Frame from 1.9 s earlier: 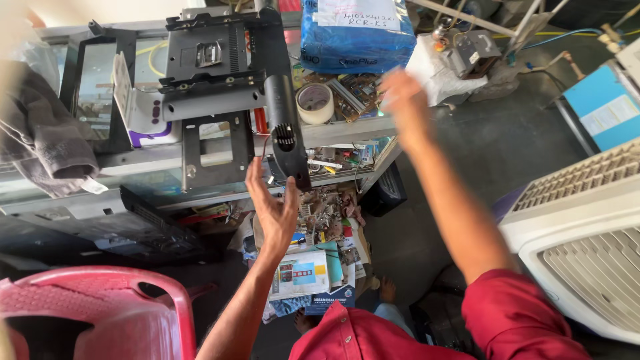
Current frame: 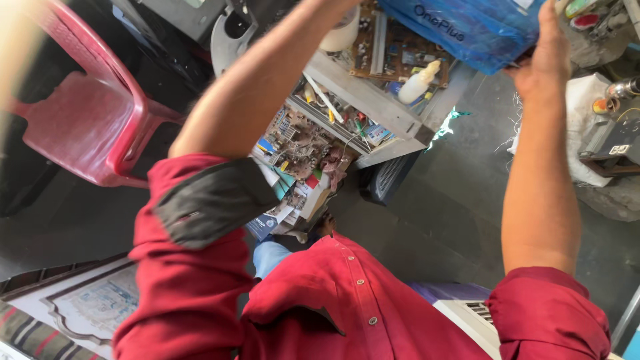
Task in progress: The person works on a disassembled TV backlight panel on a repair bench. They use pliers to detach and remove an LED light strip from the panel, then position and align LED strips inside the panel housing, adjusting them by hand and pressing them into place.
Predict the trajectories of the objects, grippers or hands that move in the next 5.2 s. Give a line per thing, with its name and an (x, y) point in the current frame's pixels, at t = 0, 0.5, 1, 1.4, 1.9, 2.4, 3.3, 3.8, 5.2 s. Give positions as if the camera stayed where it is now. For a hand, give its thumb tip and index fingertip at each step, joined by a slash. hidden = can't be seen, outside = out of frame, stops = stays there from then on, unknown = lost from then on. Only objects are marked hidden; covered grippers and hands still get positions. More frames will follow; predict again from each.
blue plastic-wrapped package: (465, 22) (471, 0) (471, 0) (471, 0) (471, 0) (471, 0) (471, 0) (471, 0) hidden
right hand: outside (587, 68)/(557, 80) (416, 49)/(395, 62) (308, 46)/(306, 53) (174, 87)/(174, 81) outside outside outside (341, 124)/(346, 119)

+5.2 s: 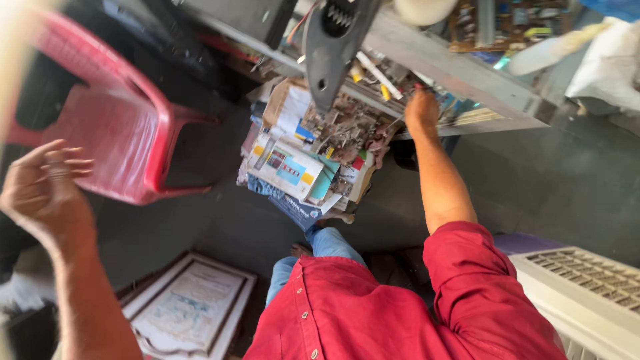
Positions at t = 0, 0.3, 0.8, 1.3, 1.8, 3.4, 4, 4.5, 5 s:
green-handled screwdriver: hidden hidden (296, 152) outside outside hidden hidden outside (135, 330)
left hand: (58, 156)/(65, 151) (22, 262)/(30, 252) unknown
right hand: (410, 91)/(414, 84) (412, 86)/(419, 87) (285, 150)/(289, 145) outside outside outside/(81, 358) unknown

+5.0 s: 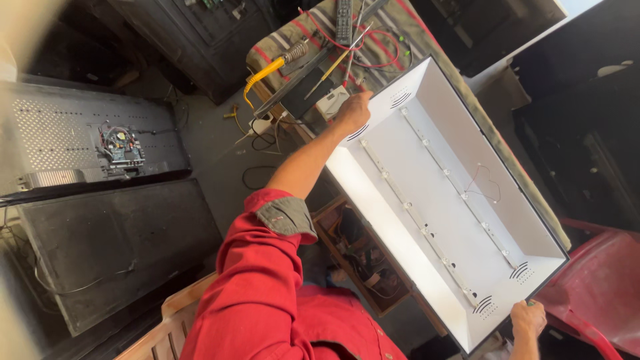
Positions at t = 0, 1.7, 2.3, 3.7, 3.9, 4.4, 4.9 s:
green-handled screwdriver: (530, 302) hidden hidden (468, 291) (484, 258) (479, 270) (472, 286)
white TV backlight panel: (442, 205) (421, 211) stops
red and blue cutting pliers: hidden hidden hidden (351, 281) (424, 280) (480, 279) (486, 319)
left hand: (370, 98)/(376, 84) (363, 229)/(371, 226) (331, 217)/(338, 213) (343, 276)/(349, 270) (426, 279)/(426, 273) (477, 276)/(484, 275) (481, 293)/(502, 278)
right hand: (521, 292)/(529, 292) (355, 268)/(357, 260) (340, 204)/(340, 197) (458, 291)/(464, 294) (475, 261)/(483, 263) (515, 286)/(481, 268) (484, 329)/(480, 303)

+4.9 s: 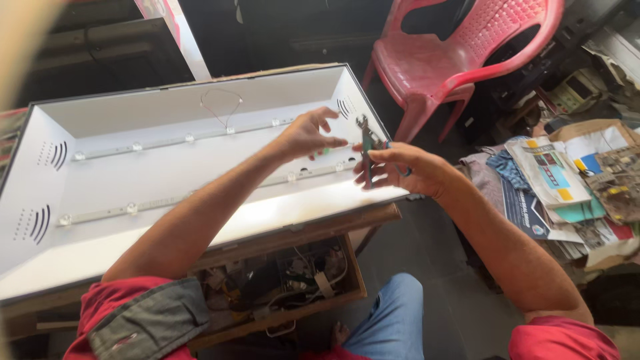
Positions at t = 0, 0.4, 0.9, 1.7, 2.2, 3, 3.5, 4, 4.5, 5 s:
red and blue cutting pliers: (369, 148) (390, 138) (360, 133) (365, 137) (365, 138) (372, 137) (373, 140) (370, 139) (343, 127) (332, 126)
LED light strip: (190, 199) (214, 189) (202, 167) (206, 166) (208, 165) (210, 163) (213, 164) (211, 157) (188, 146) (165, 151)
left hand: (346, 146)/(339, 122) (345, 164)/(336, 159) (339, 112)/(342, 103) (348, 114)/(353, 104) (348, 114)/(353, 106) (354, 117)/(356, 107) (359, 121)/(361, 110) (357, 118)/(358, 109) (330, 105)/(334, 99) (316, 107)/(325, 103)
right hand: (376, 153)/(355, 150) (391, 149)/(376, 137) (357, 143)/(347, 135) (356, 148)/(354, 134) (357, 149)/(355, 134) (364, 150)/(361, 136) (366, 156)/(360, 144) (365, 155)/(361, 147) (336, 138)/(334, 129) (324, 136)/(325, 142)

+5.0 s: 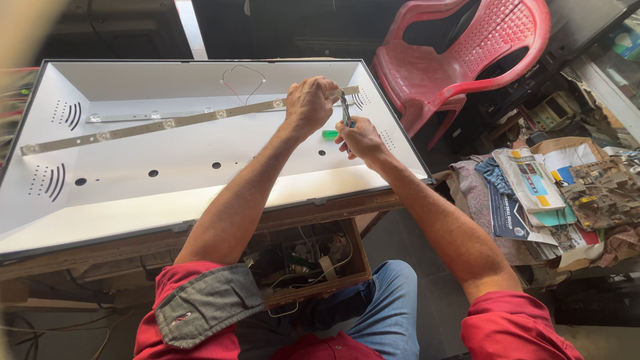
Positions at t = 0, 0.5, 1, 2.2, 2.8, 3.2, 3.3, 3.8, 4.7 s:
red and blue cutting pliers: (346, 116) (346, 118) (349, 120) (352, 119) (353, 121) (355, 123) (356, 124) (354, 123) (382, 119)
LED light strip: (195, 119) (197, 118) (198, 118) (202, 122) (203, 123) (207, 120) (211, 119) (207, 123) (210, 106)
left hand: (336, 95)/(345, 92) (337, 98)/(343, 96) (337, 100)/(343, 96) (342, 102)/(347, 98) (344, 105)/(348, 101) (347, 109)/(349, 107) (348, 110)/(351, 107) (348, 108)/(351, 103) (345, 90)/(350, 78)
right hand: (338, 125)/(338, 132) (340, 130)/(337, 132) (342, 136)/(341, 130) (347, 132)/(342, 129) (348, 135)/(345, 126) (350, 136)/(347, 130) (351, 135)/(348, 131) (346, 126)/(344, 134) (376, 119)/(370, 116)

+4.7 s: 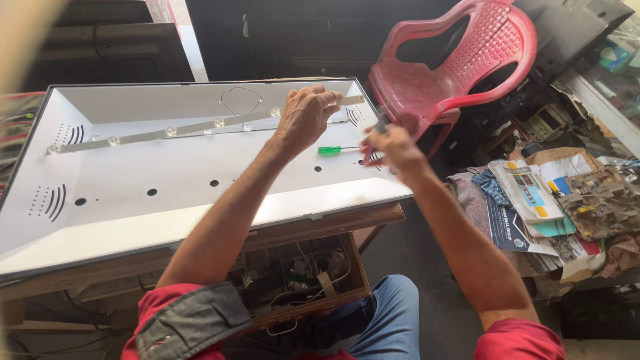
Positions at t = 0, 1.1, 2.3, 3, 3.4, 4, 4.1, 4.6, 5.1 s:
red and blue cutting pliers: (376, 135) (356, 126) (357, 131) (354, 133) (351, 134) (349, 141) stops
LED light strip: (208, 126) (216, 123) (215, 132) (211, 132) (206, 132) (188, 128) (190, 130) (202, 138) (198, 137)
left hand: (338, 108)/(343, 97) (345, 99)/(347, 107) (351, 110)/(350, 116) (347, 112)/(347, 118) (343, 113)/(343, 120) (341, 121)/(340, 127) stops
right hand: (369, 135)/(364, 132) (353, 145)/(345, 126) (356, 145)/(348, 130) (344, 137)/(343, 142) (340, 139)/(340, 145) (340, 144)/(339, 151) (339, 144)/(338, 152) (337, 142)/(334, 150) (337, 144)/(335, 145)

